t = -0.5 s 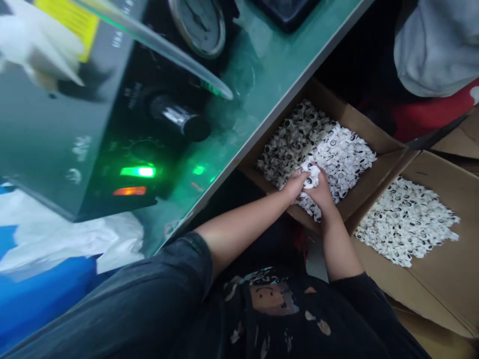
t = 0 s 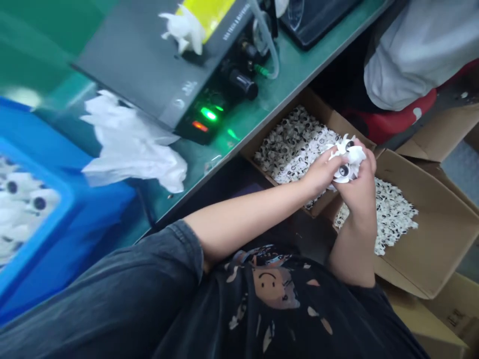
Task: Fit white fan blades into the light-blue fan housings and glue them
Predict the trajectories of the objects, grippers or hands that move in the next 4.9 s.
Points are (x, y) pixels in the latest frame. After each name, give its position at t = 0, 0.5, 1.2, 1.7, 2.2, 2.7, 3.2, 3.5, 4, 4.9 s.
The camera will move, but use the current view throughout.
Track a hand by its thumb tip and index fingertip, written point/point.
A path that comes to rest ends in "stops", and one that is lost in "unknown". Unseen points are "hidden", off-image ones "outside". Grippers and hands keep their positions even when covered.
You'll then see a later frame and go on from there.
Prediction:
handful of white fan blades: (347, 160) (142, 235) hidden hidden hidden hidden hidden hidden hidden hidden
right hand: (331, 170)/(350, 143) (149, 259)/(108, 166) unknown

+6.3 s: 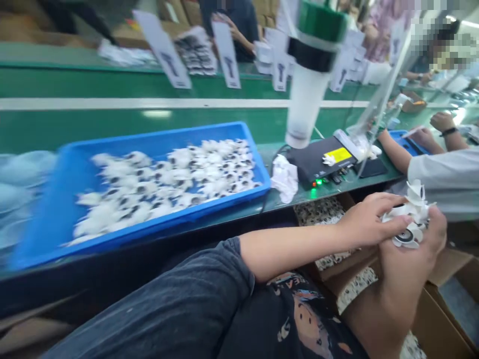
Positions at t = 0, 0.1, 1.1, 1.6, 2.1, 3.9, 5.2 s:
handful of white fan blades: (409, 216) (371, 189) hidden hidden hidden hidden hidden
glue dispenser syringe with green cap: (308, 75) (308, 75) (308, 75) (308, 75) (324, 78) (293, 124) (293, 124)
light-blue fan housing: hidden hidden hidden hidden (196, 179) (165, 176) (207, 189)
left hand: (409, 221)/(410, 204) (372, 196)/(373, 177) (83, 148)/(80, 140) unknown
right hand: (381, 221)/(429, 205) (350, 202)/(390, 175) (249, 181)/(237, 168) (328, 119)/(369, 98) (318, 99)/(312, 95) (213, 168)/(210, 160) (180, 167)/(184, 177)

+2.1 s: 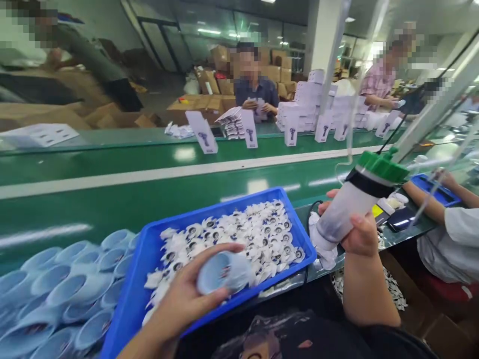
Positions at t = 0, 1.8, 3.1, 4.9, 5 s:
glue dispenser syringe with green cap: (358, 197) (324, 224) (324, 224) hidden (354, 207)
light-blue fan housing: (225, 273) (189, 257) (225, 278) (252, 185) (252, 185)
light-blue fan housing: hidden hidden hidden (135, 271) (236, 265)
left hand: (230, 279)/(234, 248) (194, 262)/(179, 241) (220, 280)/(218, 254) (157, 297)/(154, 235) (242, 284)/(251, 246)
right hand: (352, 212)/(340, 191) (241, 255)/(238, 245) (213, 270)/(215, 279) unknown

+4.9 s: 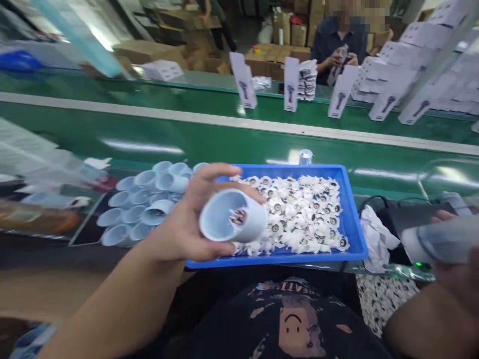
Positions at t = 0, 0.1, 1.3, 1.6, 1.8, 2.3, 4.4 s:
glue dispenser syringe with green cap: hidden (471, 237) (439, 230) (428, 228) (428, 228) (428, 228) hidden
light-blue fan housing: (232, 216) (303, 243) (298, 238) (263, 218) (263, 216) (258, 225) (279, 155)
left hand: (245, 249)/(248, 186) (305, 264)/(324, 231) (308, 261)/(309, 222) (272, 223)/(265, 204) (273, 225)/(269, 205) (269, 240)/(263, 213) (265, 176)/(268, 164)

